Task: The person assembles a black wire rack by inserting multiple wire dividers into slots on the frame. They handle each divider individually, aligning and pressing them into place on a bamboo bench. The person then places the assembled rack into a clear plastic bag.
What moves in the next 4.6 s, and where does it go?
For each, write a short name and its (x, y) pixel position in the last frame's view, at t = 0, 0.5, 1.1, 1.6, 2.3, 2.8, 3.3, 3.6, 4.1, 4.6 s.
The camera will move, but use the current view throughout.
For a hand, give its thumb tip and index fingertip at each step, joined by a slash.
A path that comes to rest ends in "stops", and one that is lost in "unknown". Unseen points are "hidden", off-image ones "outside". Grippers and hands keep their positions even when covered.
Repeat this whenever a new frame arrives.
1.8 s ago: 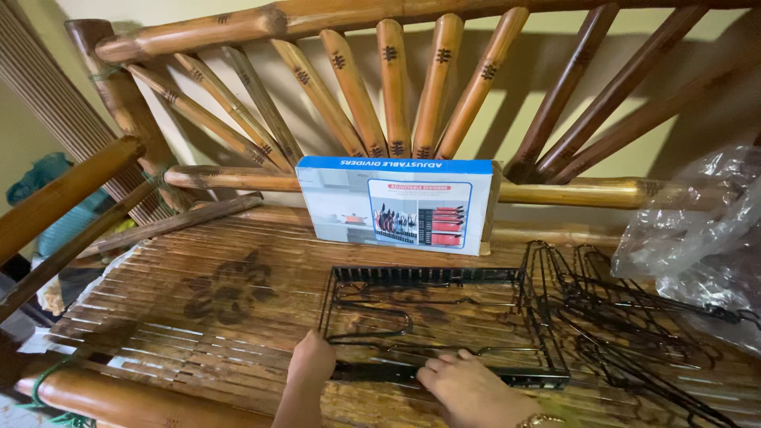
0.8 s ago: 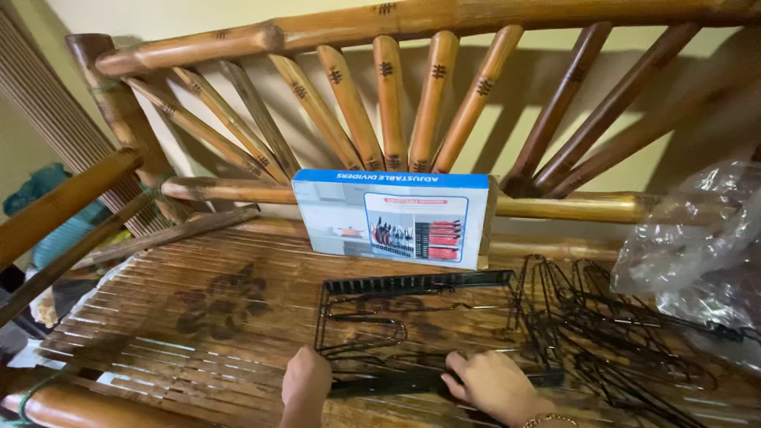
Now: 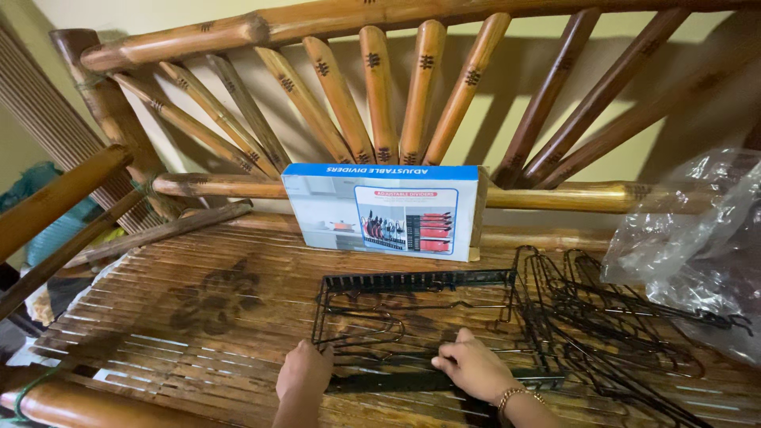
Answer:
black rectangular rack frame: (426, 329) (426, 331) (428, 327) (425, 327) (413, 329) (406, 323) (400, 331) (396, 327) (395, 343) (395, 343)
black wire divider: (398, 353) (402, 350) (389, 344) (379, 344) (405, 355) (412, 346) (406, 353) (398, 348) (399, 388) (399, 388)
left hand: (331, 347)/(310, 358) (352, 355)/(305, 357) (318, 346)/(313, 352) (315, 348)/(307, 358) (383, 353)/(373, 330) (364, 343)/(375, 336) (344, 352)/(352, 340) (334, 343)/(333, 337) (371, 321)/(363, 293) (491, 334)/(480, 310)
right hand: (433, 364)/(448, 367) (439, 357)/(446, 351) (377, 378)/(381, 327) (378, 355)/(381, 325) (483, 400)/(486, 368) (467, 394)/(468, 371) (468, 394)/(477, 383) (461, 391)/(473, 382) (543, 324)/(561, 307) (538, 379)/(529, 333)

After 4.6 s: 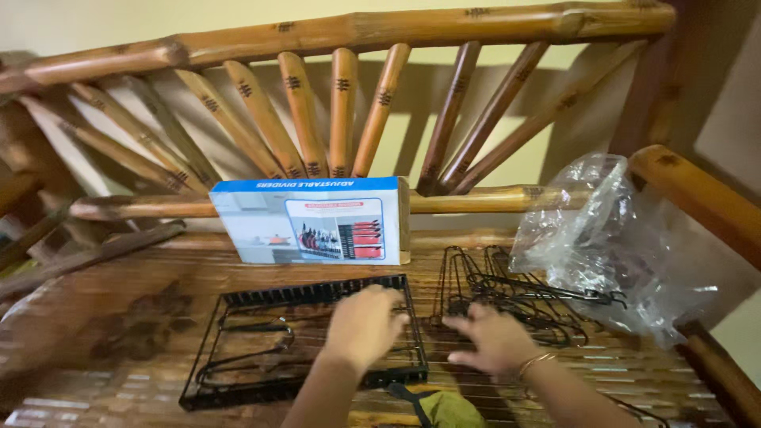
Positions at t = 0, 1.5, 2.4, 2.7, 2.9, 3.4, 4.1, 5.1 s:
black wire divider: (476, 319) (476, 285) (442, 290) (443, 285) (435, 276) (421, 239) (353, 265) (375, 272)
green cloth with dark trim: (440, 410) (440, 410) (472, 281) (481, 305) (485, 264) (492, 241) (461, 294) (409, 313)
left hand: (408, 319)/(400, 300) (460, 300)/(449, 294) (395, 287)/(391, 285) (414, 287)/(405, 279) (391, 274)/(387, 269) (349, 269)/(359, 285) (251, 234)/(273, 255) (302, 230)/(324, 262)
right hand: (459, 358)/(453, 319) (463, 348)/(476, 355) (484, 322)/(498, 283) (489, 264)/(486, 241) (516, 246)/(512, 222) (517, 206)/(500, 208) (446, 258)/(446, 271) (408, 245)/(395, 276)

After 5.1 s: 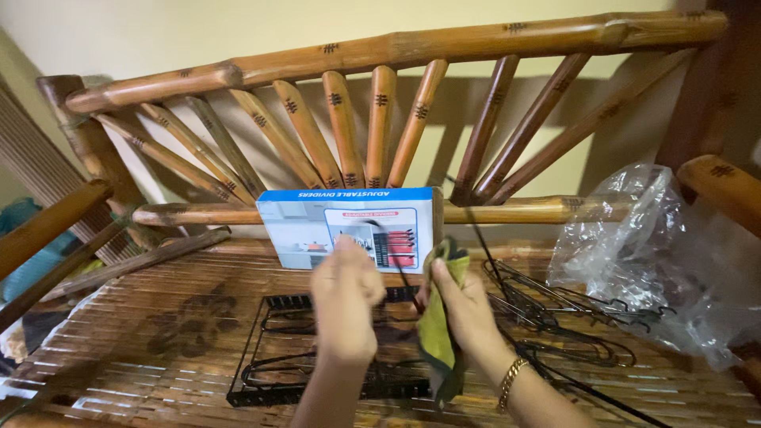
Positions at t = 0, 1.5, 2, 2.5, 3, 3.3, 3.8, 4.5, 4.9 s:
black wire divider: (410, 279) (346, 279) (364, 287) (393, 314) (394, 306) (389, 311) (367, 294) (379, 328) (385, 328)
green cloth with dark trim: (440, 321) (429, 413) stops
left hand: (343, 238)/(362, 269) (251, 246)/(276, 262) (287, 290)/(244, 273) (410, 341)/(393, 353) (364, 335)/(350, 339) (343, 338)/(326, 349) (324, 358)/(317, 383) (320, 335)/(313, 337) (348, 344)/(338, 347)
right hand: (440, 255)/(426, 285) (436, 273)/(426, 289) (427, 319)/(413, 332) (413, 335)/(388, 342) (422, 337)/(427, 262) (425, 299)/(433, 288) (399, 267)/(405, 259) (433, 348)/(446, 353) (437, 348)/(443, 346)

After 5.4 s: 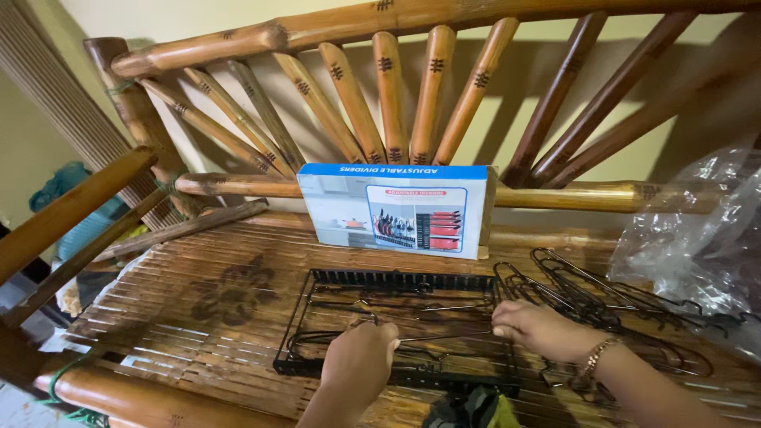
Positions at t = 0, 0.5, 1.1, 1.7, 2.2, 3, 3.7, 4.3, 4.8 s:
black rectangular rack frame: (401, 327) (401, 327) (401, 327) (401, 327) (401, 327) (415, 314) stops
black wire divider: (434, 323) (438, 327) (444, 323) (436, 320) (428, 323) (415, 328) (414, 328) (412, 330) (427, 335)
left hand: (396, 343)/(387, 345) (402, 366)/(373, 346) (388, 345)/(390, 340) (411, 347)/(377, 327) (419, 387)/(388, 367) (377, 378)/(363, 340) (380, 365)/(370, 360) (381, 363)/(377, 351) (383, 360)/(367, 358)
right hand: (493, 336)/(496, 333) (499, 342)/(501, 340) (507, 330)/(508, 325) (493, 340)/(506, 335) (432, 337)/(446, 345) (428, 346)/(444, 346) (425, 348)/(437, 347) (423, 351)/(440, 348) (480, 384)/(506, 366)

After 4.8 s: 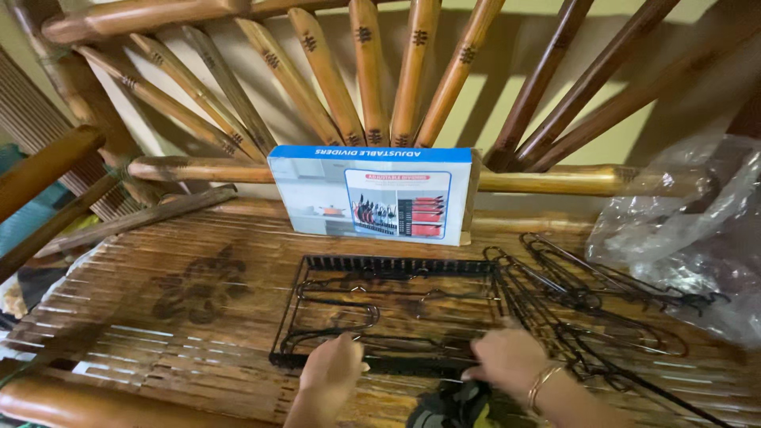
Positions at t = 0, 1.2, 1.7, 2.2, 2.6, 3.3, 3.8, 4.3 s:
black rectangular rack frame: (396, 314) (404, 331) stops
black wire divider: (410, 333) (407, 340) (439, 357) stops
black wire divider: hidden (551, 323) (551, 323) (560, 321) (585, 320) (537, 215) (525, 192) (464, 208)
green cloth with dark trim: (452, 407) (452, 407) (452, 407) (452, 407) (452, 407) (452, 407) (452, 407) (497, 374)
left hand: (364, 358)/(346, 357) (360, 363)/(352, 360) (388, 350)/(371, 315) (443, 315)/(427, 288) (478, 311)/(459, 289) (448, 239)/(469, 245) (461, 220)/(465, 224) (418, 236)/(420, 236)
right hand: (464, 380)/(490, 359) (461, 382)/(473, 351) (534, 320)/(548, 311) (560, 314)/(574, 316) (597, 331)/(597, 327) (660, 247)/(622, 250) (596, 323)/(594, 280) (552, 357)/(538, 359)

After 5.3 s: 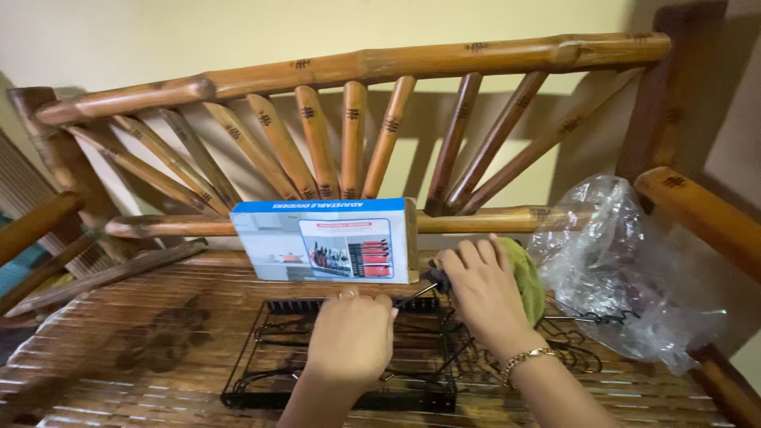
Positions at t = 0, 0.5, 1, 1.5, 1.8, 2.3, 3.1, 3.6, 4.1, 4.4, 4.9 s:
black wire divider: (428, 297) (442, 297) (481, 255) (419, 217) (467, 239) (397, 271) (373, 211) (327, 196) (332, 292) (365, 329) (340, 338)
green cloth with dark trim: (514, 283) (505, 275) (461, 270) (488, 263) (459, 286) (556, 240) (436, 284) (447, 339) (418, 416) stops
left hand: (393, 314)/(379, 323) (403, 316)/(387, 324) (424, 307)/(412, 320) (352, 274)/(350, 304) (390, 298)/(383, 320) (329, 303)/(315, 322) (302, 264)/(306, 293) (243, 258)/(245, 289) (242, 299)/(210, 340) (282, 315)/(260, 333) (267, 325)/(257, 319)
right hand: (459, 278)/(445, 258) (497, 270)/(490, 249) (489, 247)/(482, 253) (506, 255)/(513, 230) (483, 252)/(478, 247) (596, 211)/(580, 212) (431, 277)/(434, 295) (452, 275)/(444, 301) (443, 319)/(442, 246) (435, 389)/(429, 334) (373, 393)/(417, 370)

